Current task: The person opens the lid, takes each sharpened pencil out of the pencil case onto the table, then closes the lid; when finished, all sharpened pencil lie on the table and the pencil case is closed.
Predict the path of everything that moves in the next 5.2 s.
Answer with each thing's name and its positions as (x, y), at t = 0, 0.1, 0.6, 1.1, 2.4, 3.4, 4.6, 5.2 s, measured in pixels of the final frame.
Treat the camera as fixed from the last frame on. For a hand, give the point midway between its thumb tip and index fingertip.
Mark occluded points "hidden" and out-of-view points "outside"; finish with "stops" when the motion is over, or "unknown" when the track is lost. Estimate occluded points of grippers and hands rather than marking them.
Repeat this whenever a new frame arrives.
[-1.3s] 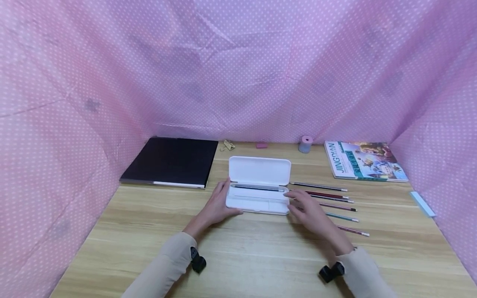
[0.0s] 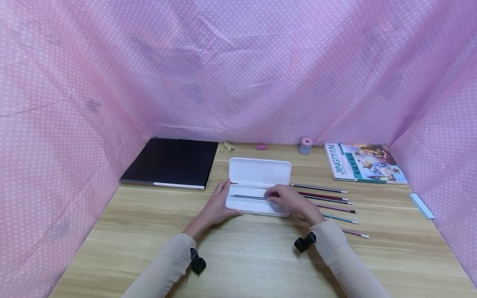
dark blue striped pencil: (258, 198) (258, 198) (260, 199) (274, 201) (332, 237) stops
black pencil: hidden hidden hidden hidden hidden hidden (259, 198) (270, 198)
right hand: (265, 199) (265, 200) (268, 201) (286, 204) (347, 243) (291, 204) (264, 202) (278, 201)

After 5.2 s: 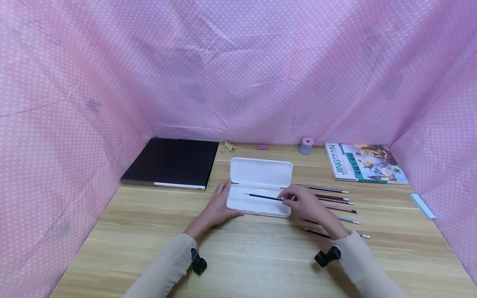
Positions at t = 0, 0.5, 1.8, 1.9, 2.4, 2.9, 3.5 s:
black pencil: (271, 198) (319, 229) (334, 251) stops
left hand: (235, 196) (235, 196) (235, 196) (235, 196) (236, 194) (232, 173) (226, 177)
right hand: (280, 201) (323, 233) (345, 255) (345, 254) (316, 203) (292, 176) (292, 180)

